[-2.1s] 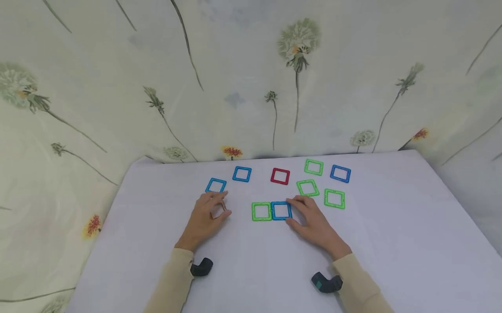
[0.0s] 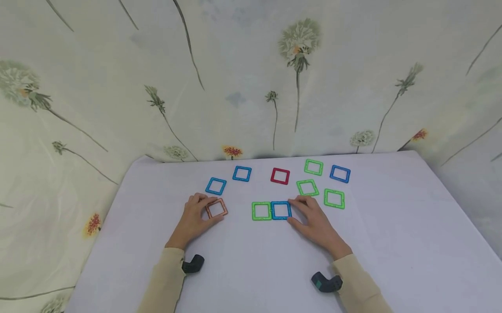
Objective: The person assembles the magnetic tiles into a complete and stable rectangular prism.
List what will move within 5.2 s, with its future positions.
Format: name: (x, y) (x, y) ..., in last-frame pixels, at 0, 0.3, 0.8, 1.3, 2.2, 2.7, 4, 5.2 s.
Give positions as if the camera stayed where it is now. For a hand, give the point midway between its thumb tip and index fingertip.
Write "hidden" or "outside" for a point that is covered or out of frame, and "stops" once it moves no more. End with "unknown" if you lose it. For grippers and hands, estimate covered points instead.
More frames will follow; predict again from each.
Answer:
orange and purple square magnetic tile: (217, 209) (216, 206) (214, 201) (218, 202) (233, 206) (237, 206) (247, 206) (251, 205)
left hand: (231, 207) (230, 203) (228, 199) (230, 202) (244, 206) (247, 206) (259, 206) (263, 205)

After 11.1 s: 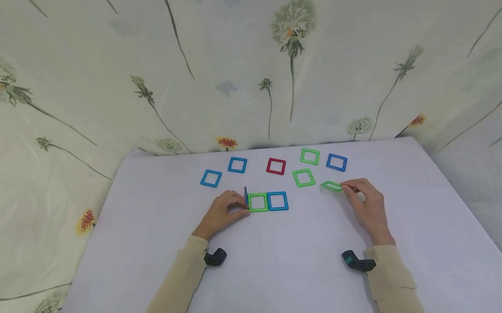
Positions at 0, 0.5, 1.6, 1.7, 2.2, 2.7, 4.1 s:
green square magnetic tile: (332, 186) (319, 189) (303, 187) (302, 187) (295, 185) (288, 184) (273, 185)
right hand: (348, 185) (336, 187) (320, 185) (319, 185) (311, 184) (303, 182) (287, 181)

